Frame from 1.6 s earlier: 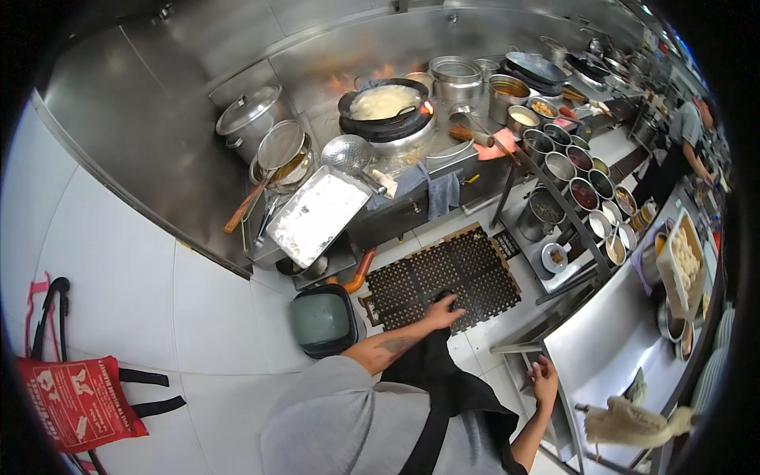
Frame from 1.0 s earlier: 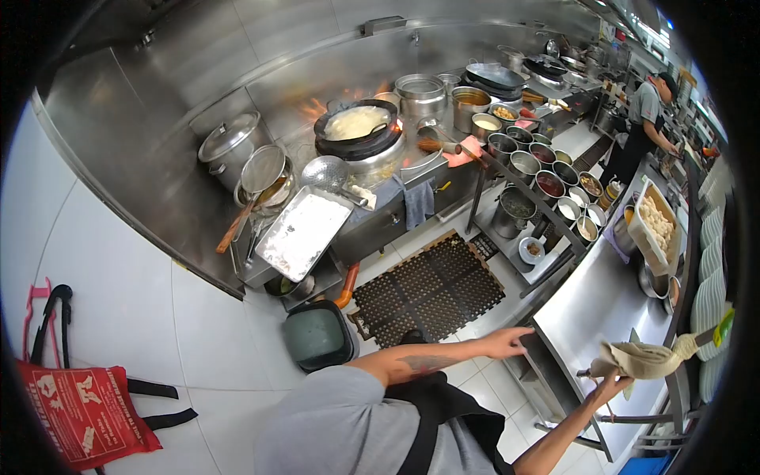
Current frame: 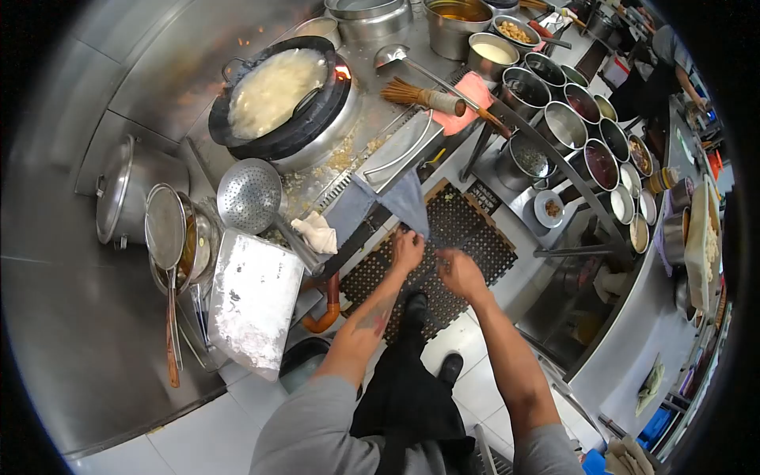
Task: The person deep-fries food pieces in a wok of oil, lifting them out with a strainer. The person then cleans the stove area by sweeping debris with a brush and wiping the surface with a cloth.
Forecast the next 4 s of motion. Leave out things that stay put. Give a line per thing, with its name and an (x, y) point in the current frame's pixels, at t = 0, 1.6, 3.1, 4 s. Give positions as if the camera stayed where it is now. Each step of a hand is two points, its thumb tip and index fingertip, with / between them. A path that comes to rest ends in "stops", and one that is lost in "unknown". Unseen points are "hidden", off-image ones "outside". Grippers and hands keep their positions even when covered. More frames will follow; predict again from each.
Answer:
left hand: (421, 235)/(414, 236) (377, 411)/(375, 409) (380, 428)/(375, 424) (389, 430)/(384, 425)
right hand: (442, 264)/(442, 251) (630, 453)/(636, 451) (649, 433)/(641, 436) (648, 436)/(640, 441)

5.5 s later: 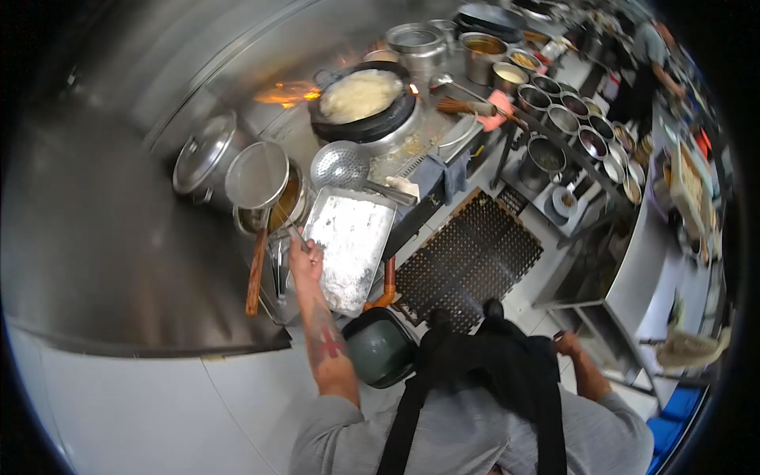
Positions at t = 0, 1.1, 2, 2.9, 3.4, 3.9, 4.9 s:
wire mesh strainer with metal handle: (258, 177) (366, 83) (320, 94) (349, 72) (319, 78) (349, 94) (316, 80)
left hand: (294, 237)/(303, 231) (368, 122)/(365, 122) (322, 113)/(324, 119) (351, 102)/(351, 103) (329, 97)/(325, 102) (363, 112)/(368, 118) (329, 109)/(333, 108)
right hand: (551, 343)/(554, 340) (557, 216)/(557, 219) (549, 213)/(548, 217) (550, 240)/(550, 237) (548, 222)/(549, 224) (549, 233)/(549, 236) (544, 213)/(546, 214)

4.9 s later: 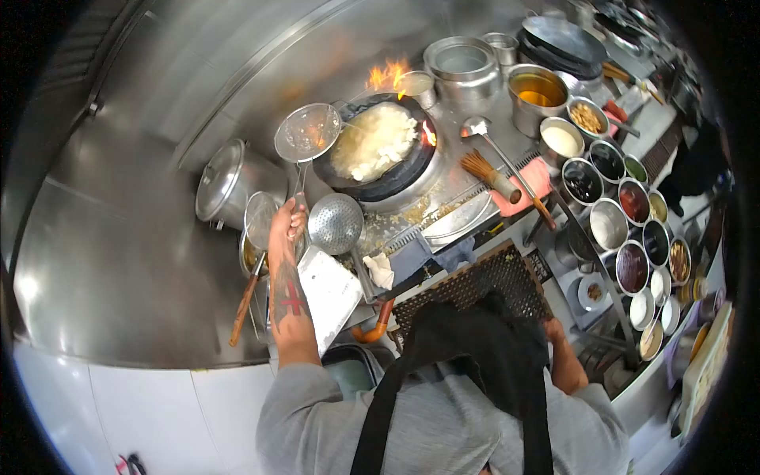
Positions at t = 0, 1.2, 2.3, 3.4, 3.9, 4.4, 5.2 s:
wire mesh strainer with metal handle: (308, 134) (360, 131) (347, 148) (315, 149) (360, 159) (373, 141) (365, 137)
long steel ladle: (507, 164) (507, 164) (409, 120) (415, 112) (420, 144) (425, 123) (517, 160)
left hand: (293, 198)/(301, 194) (314, 210)/(318, 210) (327, 195)/(334, 200) (301, 189)/(293, 197) (331, 200)/(333, 205) (372, 201)/(376, 198) (375, 185)/(376, 183)
right hand: (540, 324)/(543, 324) (553, 276)/(553, 275) (437, 141)/(440, 136) (456, 134)/(455, 135) (455, 185)/(456, 178) (470, 161)/(470, 152) (500, 221)/(498, 213)

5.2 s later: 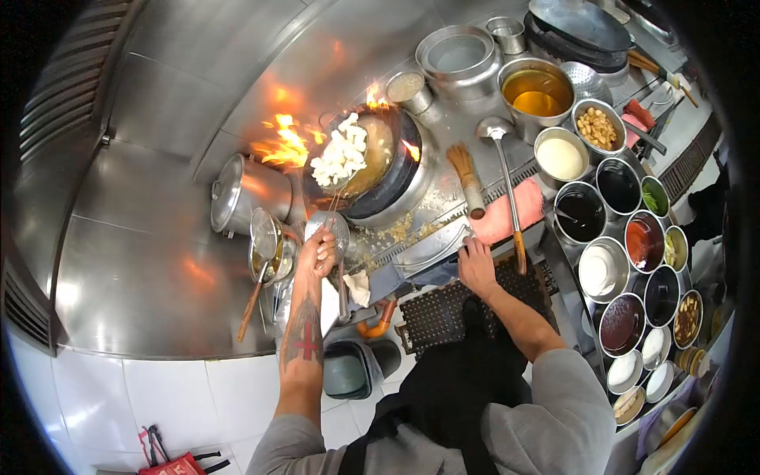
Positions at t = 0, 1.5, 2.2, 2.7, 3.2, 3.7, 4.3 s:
wire mesh strainer with metal handle: (341, 159) (319, 174) (261, 245) stops
metal tongs with black grips: (275, 302) (275, 302) (275, 302) (275, 302) (276, 300) (270, 314) (293, 264)
left hand: (325, 229)/(327, 226) (292, 263)/(290, 260) (251, 317)/(251, 311) (273, 330)/(287, 328) (264, 323)/(265, 322) (261, 340)/(264, 344) (243, 331)/(252, 321)
right hand: (465, 259)/(464, 250) (458, 238)/(467, 220) (436, 372)/(444, 369) (439, 394)/(446, 390) (425, 402)/(437, 398) (354, 345)/(360, 336) (270, 290)/(275, 278)

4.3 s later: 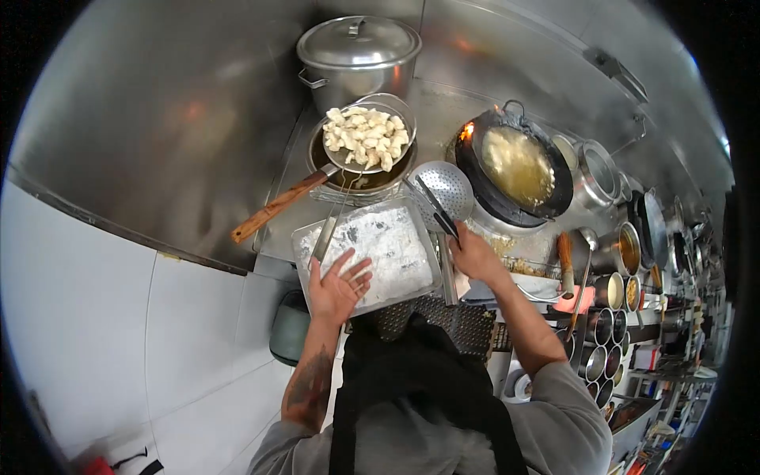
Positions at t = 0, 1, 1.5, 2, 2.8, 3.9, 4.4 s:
wire mesh strainer with metal handle: (365, 140) (365, 140) (365, 140) (365, 140) (365, 140) (408, 181) (411, 175)
metal tongs with black grips: (437, 209) (395, 149) (373, 120) (346, 259) (311, 209) hidden hidden
left hand: (330, 256)/(359, 251) (256, 264)/(278, 254) (268, 270)/(290, 266) (325, 292)/(336, 294) (300, 212)/(296, 204) (386, 303)/(397, 281) (454, 301)/(462, 281)
right hand: (451, 236)/(454, 223) (367, 181)/(372, 184) (389, 123)/(395, 124) (347, 286)/(342, 290) (451, 366)/(454, 359) (422, 445)/(421, 447) (409, 462)/(404, 460)

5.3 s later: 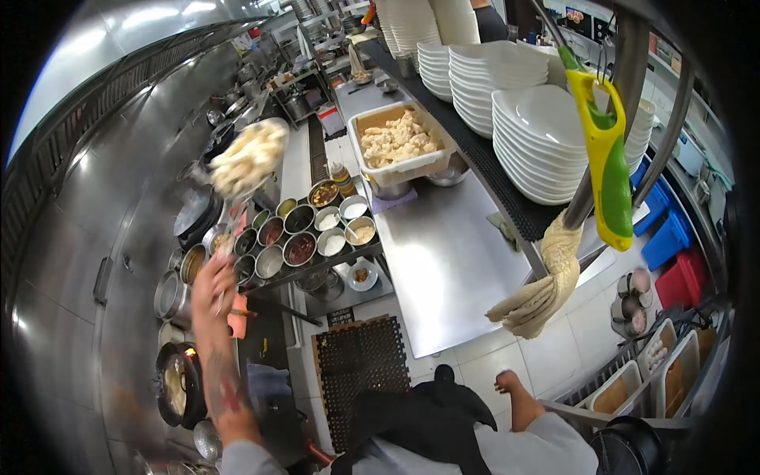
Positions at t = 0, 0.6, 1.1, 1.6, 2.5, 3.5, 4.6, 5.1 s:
wire mesh strainer with metal handle: (249, 160) (351, 120) (327, 114) (319, 101) (325, 187) (163, 410) (163, 385) (166, 388)
left hand: (223, 259)/(229, 250) (337, 168)/(341, 160) (314, 159)/(321, 152) (312, 149)/(317, 143) (285, 300)/(295, 290) (161, 437)/(165, 440) (171, 414)/(174, 415) (176, 424)/(179, 425)
right hand: (492, 386)/(492, 387) (468, 419)/(469, 420) (424, 410)/(428, 408) (413, 414)/(422, 414) (493, 380)/(489, 382) (405, 388)/(408, 389) (309, 332)/(311, 334) (343, 368)/(346, 372)

